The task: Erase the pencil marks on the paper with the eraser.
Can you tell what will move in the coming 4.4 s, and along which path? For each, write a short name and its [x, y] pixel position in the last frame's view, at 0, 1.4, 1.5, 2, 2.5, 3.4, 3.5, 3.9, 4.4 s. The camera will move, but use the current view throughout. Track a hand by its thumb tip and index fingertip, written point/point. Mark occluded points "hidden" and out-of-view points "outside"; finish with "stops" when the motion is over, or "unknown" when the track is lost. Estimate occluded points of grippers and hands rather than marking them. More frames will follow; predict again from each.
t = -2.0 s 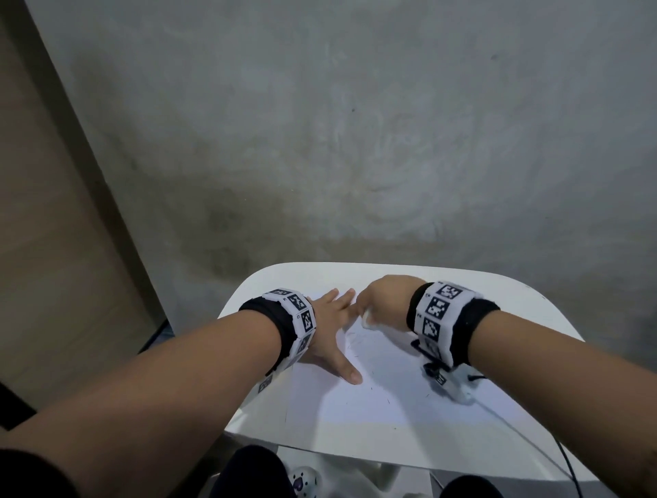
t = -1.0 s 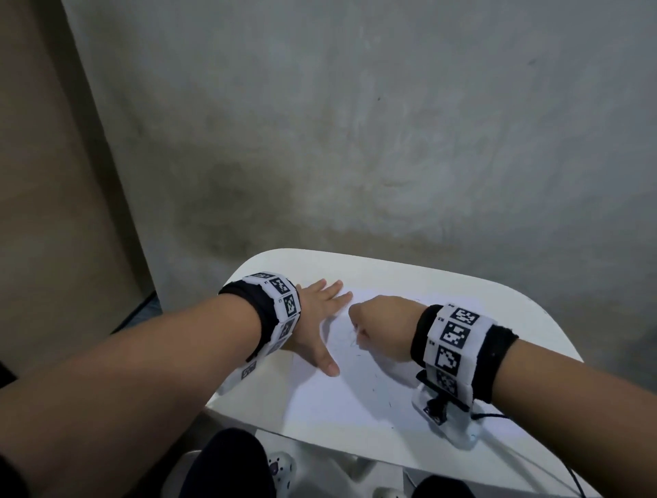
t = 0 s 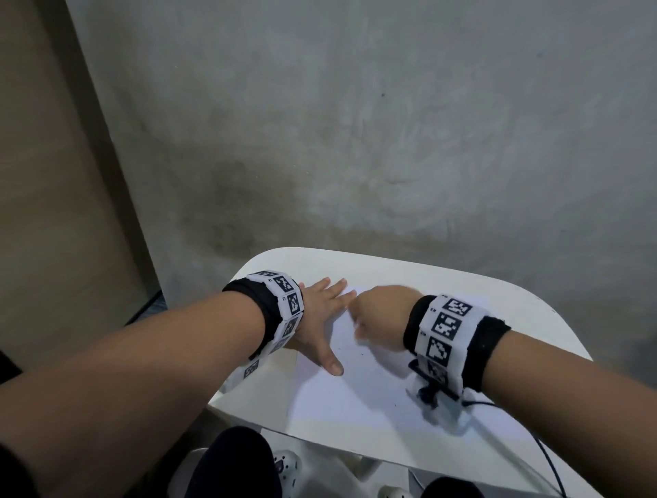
white eraser: [360, 339] [356, 329] [350, 331] [358, 320] [377, 322] [443, 320] [448, 325] stops
left hand: [334, 373]/[353, 290] [336, 374]/[358, 291] [334, 372]/[353, 285] [336, 376]/[356, 287] [335, 372]/[354, 290] [317, 374]/[345, 291] [310, 372]/[337, 291] [414, 456]/[440, 376] [420, 413]/[430, 341]
right hand: [360, 328]/[365, 326] [354, 327]/[352, 320] [350, 325]/[346, 316] [357, 316]/[358, 309] [375, 317]/[382, 315] [442, 316]/[453, 321] stops

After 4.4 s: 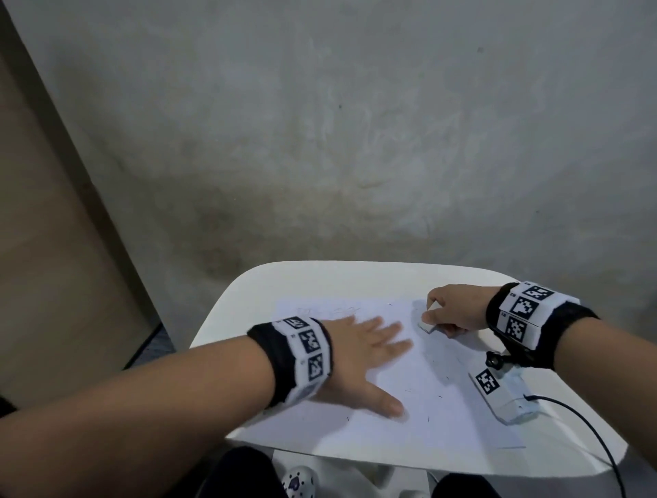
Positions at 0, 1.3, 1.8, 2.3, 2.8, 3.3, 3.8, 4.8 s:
white eraser: [428, 321] [379, 311] [370, 327] [369, 329] [375, 333] [383, 328] [361, 337] [371, 316]
white sheet of paper: [380, 368] [398, 380] stops
left hand: [404, 412]/[412, 338] [355, 379]/[359, 297] [356, 380]/[360, 300] [355, 379]/[359, 298] [356, 381]/[362, 297] [356, 381]/[360, 298] [356, 380]/[359, 301] [357, 383]/[348, 298]
right hand: [423, 317]/[436, 320] [377, 303]/[382, 303] [370, 320]/[373, 317] [371, 320]/[375, 316] [375, 325]/[378, 322] [380, 320]/[381, 317] [374, 336]/[363, 322] [373, 310]/[379, 307]

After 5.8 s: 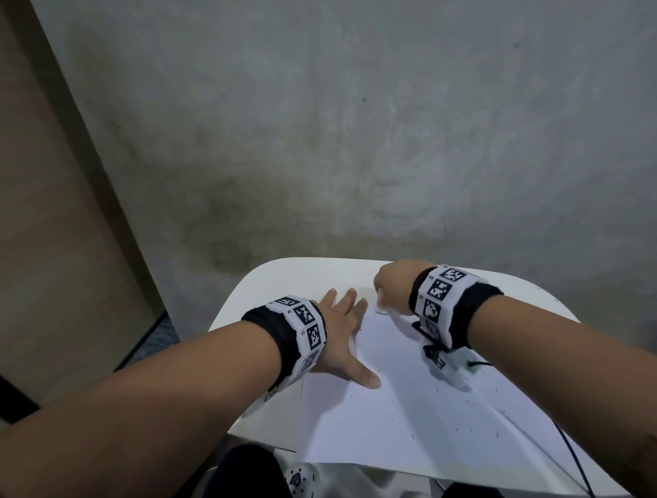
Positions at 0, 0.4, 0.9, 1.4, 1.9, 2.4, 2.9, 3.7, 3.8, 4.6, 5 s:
white eraser: [382, 308] [373, 318] [376, 335] [388, 345] [402, 338] [414, 341] [444, 319] [443, 318] [443, 318] [378, 314] [376, 318]
left hand: [374, 386]/[365, 299] [375, 386]/[365, 300] [374, 386]/[366, 298] [374, 385]/[364, 299] [375, 386]/[364, 299] [373, 385]/[365, 299] [377, 384]/[367, 298] [417, 457]/[419, 359] [420, 479]/[442, 390] [351, 378]/[349, 296] [348, 382]/[349, 297]
right hand: [381, 306]/[392, 305] [378, 310]/[383, 310] [383, 326]/[389, 327] [388, 332]/[392, 328] [401, 338]/[409, 337] [416, 339]/[424, 341] [444, 320]/[450, 327] [439, 319]/[447, 325] [440, 320]/[447, 325] [376, 310]/[379, 304] [374, 311]/[375, 309]

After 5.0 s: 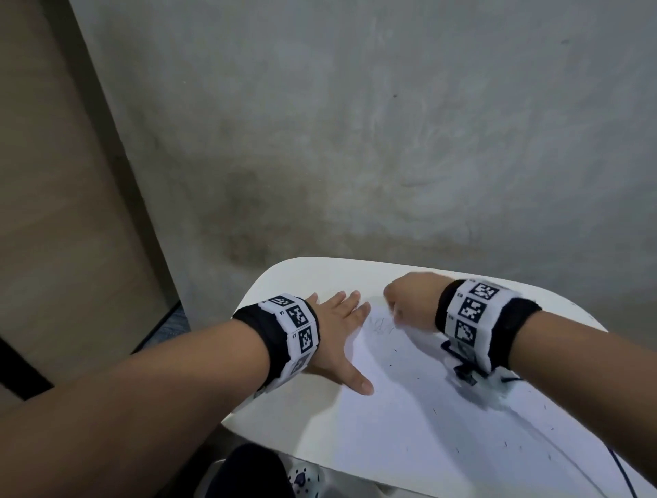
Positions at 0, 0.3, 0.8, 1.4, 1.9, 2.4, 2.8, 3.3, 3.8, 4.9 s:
white eraser: [397, 324] [398, 328] [404, 312] [399, 322] [398, 315] [398, 311] [375, 339] [373, 335] [381, 322] [379, 313]
right hand: [396, 317]/[396, 315] [395, 324]/[399, 317] [399, 311]/[404, 303] [395, 320]/[400, 312] [395, 312]/[399, 308] [395, 309]/[393, 307] [382, 329]/[383, 327] [374, 325]/[369, 324] [379, 318]/[376, 315] [381, 307]/[380, 305]

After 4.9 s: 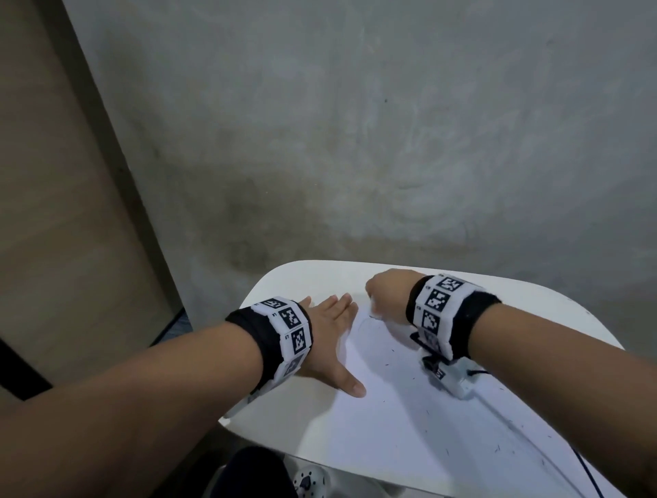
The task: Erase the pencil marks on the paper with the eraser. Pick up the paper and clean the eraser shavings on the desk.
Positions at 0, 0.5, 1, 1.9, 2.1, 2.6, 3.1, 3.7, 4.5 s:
white eraser: [376, 314] [374, 310] [373, 309] [391, 316] [395, 317] [393, 339] [429, 304] [402, 301] hidden
left hand: [361, 391]/[356, 301] [361, 392]/[356, 300] [363, 391]/[356, 300] [362, 392]/[356, 300] [363, 390]/[355, 299] [363, 389]/[355, 299] [359, 384]/[356, 299] [400, 305]/[399, 296] [324, 267]/[318, 260]
right hand: [378, 308]/[377, 306] [375, 308]/[382, 309] [373, 305]/[380, 305] [382, 317]/[386, 315] [393, 311]/[399, 310] [397, 332]/[405, 329] [426, 304]/[428, 308] [445, 298]/[455, 308] [536, 346]/[533, 316]

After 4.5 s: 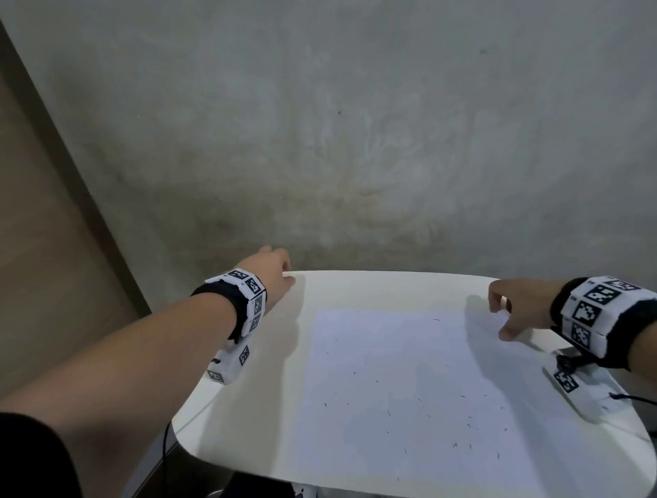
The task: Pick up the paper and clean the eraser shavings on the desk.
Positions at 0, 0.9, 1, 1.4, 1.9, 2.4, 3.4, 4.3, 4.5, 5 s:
white sheet of paper: [409, 395] [413, 355] [416, 345] [438, 286] [430, 284] [419, 270] [417, 290] [475, 285] [470, 296] [466, 306]
left hand: [293, 279]/[286, 272] [315, 288]/[306, 286] [311, 277]/[306, 275] [307, 231]/[304, 228] [311, 279]/[318, 271] [309, 275]/[313, 264] [308, 315]/[318, 310] [387, 378]/[368, 311] [441, 455]/[443, 368] [352, 364]/[325, 309]
right hand: [498, 338]/[494, 309] [505, 296]/[504, 288] [513, 285]/[513, 280] [550, 229]/[555, 227] [531, 298]/[524, 285] [534, 300]/[528, 295] [531, 320]/[523, 318] [550, 311]/[555, 309] [543, 324]/[550, 318] [529, 307]/[535, 294]

